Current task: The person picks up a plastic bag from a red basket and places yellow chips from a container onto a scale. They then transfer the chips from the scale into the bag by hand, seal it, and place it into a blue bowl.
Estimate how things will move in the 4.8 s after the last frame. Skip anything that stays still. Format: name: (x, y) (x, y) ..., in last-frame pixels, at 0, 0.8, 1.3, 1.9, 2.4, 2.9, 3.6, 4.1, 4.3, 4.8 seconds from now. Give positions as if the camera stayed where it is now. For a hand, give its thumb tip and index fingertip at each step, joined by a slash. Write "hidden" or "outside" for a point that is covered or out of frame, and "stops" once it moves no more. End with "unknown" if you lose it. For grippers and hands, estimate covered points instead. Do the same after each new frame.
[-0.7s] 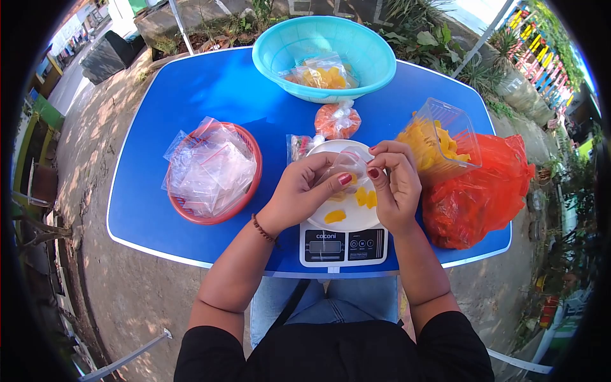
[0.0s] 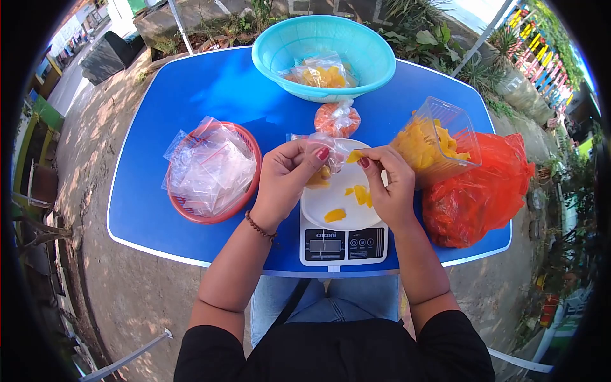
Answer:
small clear zip bag: (321, 162) (332, 172) (317, 157) (325, 173) (333, 179) (337, 176) (313, 161) (318, 169) (322, 174) (330, 170)
long yellow chip: (335, 216) (335, 216) (335, 216) (380, 159) (353, 176) (347, 174) hidden hidden hidden hidden
yellow chip: (369, 200) (369, 200) (369, 200) (369, 200) (369, 200) (370, 199) (372, 199) (353, 154) (342, 153) (338, 171)
left hand: (321, 153)/(328, 152) (330, 160)/(341, 157) (305, 140)/(319, 133) (345, 180)/(336, 160) (350, 185)/(345, 164) (337, 166)/(343, 155) (296, 132)/(319, 133) (324, 157)/(328, 149) (341, 177)/(336, 158) (332, 161)/(339, 153)
right hand: (362, 164)/(358, 156) (351, 182)/(351, 174) (337, 217)/(333, 205) (379, 165)/(387, 149) (366, 178)/(363, 170) (359, 174)/(362, 168) (381, 201)/(365, 189) (366, 159)/(365, 148) (358, 161)/(362, 154) (355, 168)/(354, 157)

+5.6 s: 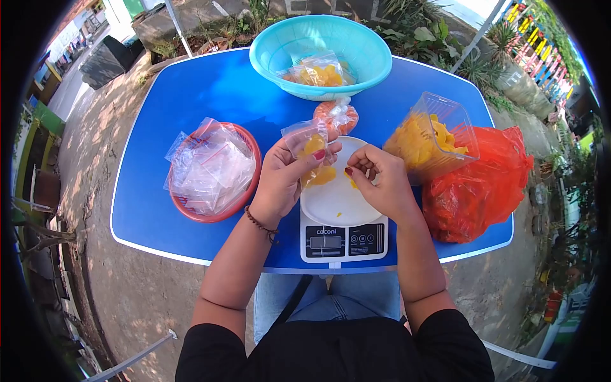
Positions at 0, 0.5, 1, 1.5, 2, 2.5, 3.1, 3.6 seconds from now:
small clear zip bag: (312, 156) (304, 152) (327, 169) (334, 169) (343, 167) (345, 172) (345, 182) (346, 170)
left hand: (313, 143)/(324, 129) (296, 134)/(311, 127) (340, 178)/(338, 162) (327, 161)/(344, 156) (343, 177)/(341, 148) (329, 165)/(331, 162) (338, 176)/(339, 174) (337, 177)/(335, 157)
right hand: (352, 170)/(352, 165) (355, 188)/(361, 179) (365, 164)/(367, 158) (357, 166)/(361, 160) (359, 165)/(362, 163) (365, 164)/(369, 165) (355, 178)/(358, 176) (363, 169)/(366, 171)

